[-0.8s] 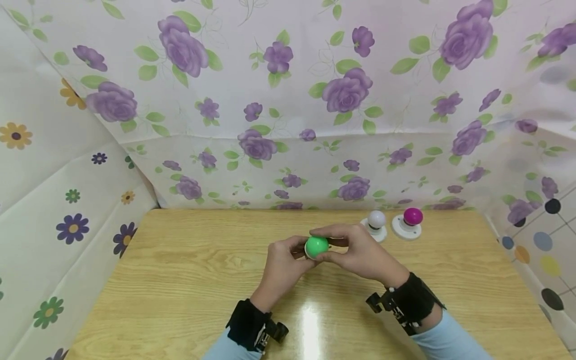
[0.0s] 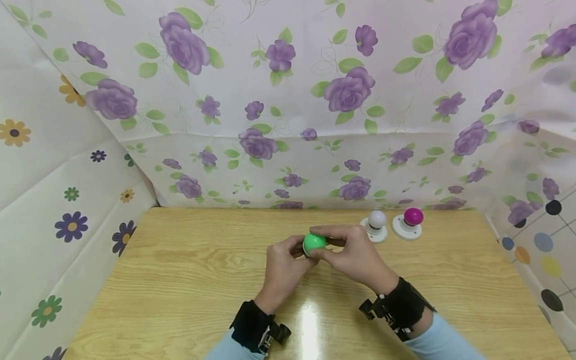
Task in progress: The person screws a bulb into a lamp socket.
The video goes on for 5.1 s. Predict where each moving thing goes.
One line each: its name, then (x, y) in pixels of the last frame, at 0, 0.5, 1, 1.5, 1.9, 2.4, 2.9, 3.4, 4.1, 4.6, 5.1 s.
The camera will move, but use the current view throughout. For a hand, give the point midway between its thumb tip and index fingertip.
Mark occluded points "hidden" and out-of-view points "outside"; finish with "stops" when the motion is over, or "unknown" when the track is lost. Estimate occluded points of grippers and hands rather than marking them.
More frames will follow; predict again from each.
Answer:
green light bulb: (314, 243) (312, 237) (313, 237) (310, 237) (305, 235) (308, 235) (311, 239) (313, 232) (331, 214) stops
small white lamp socket: (307, 255) (306, 250) (306, 250) (306, 250) (306, 248) (311, 248) (313, 252) (314, 245) (330, 227) stops
left hand: (313, 244) (310, 239) (310, 239) (309, 241) (305, 239) (310, 240) (311, 244) (302, 239) (281, 234) (286, 240) (289, 244)
right hand: (308, 241) (306, 236) (308, 236) (315, 232) (319, 230) (312, 243) (311, 249) (313, 242) (327, 228) stops

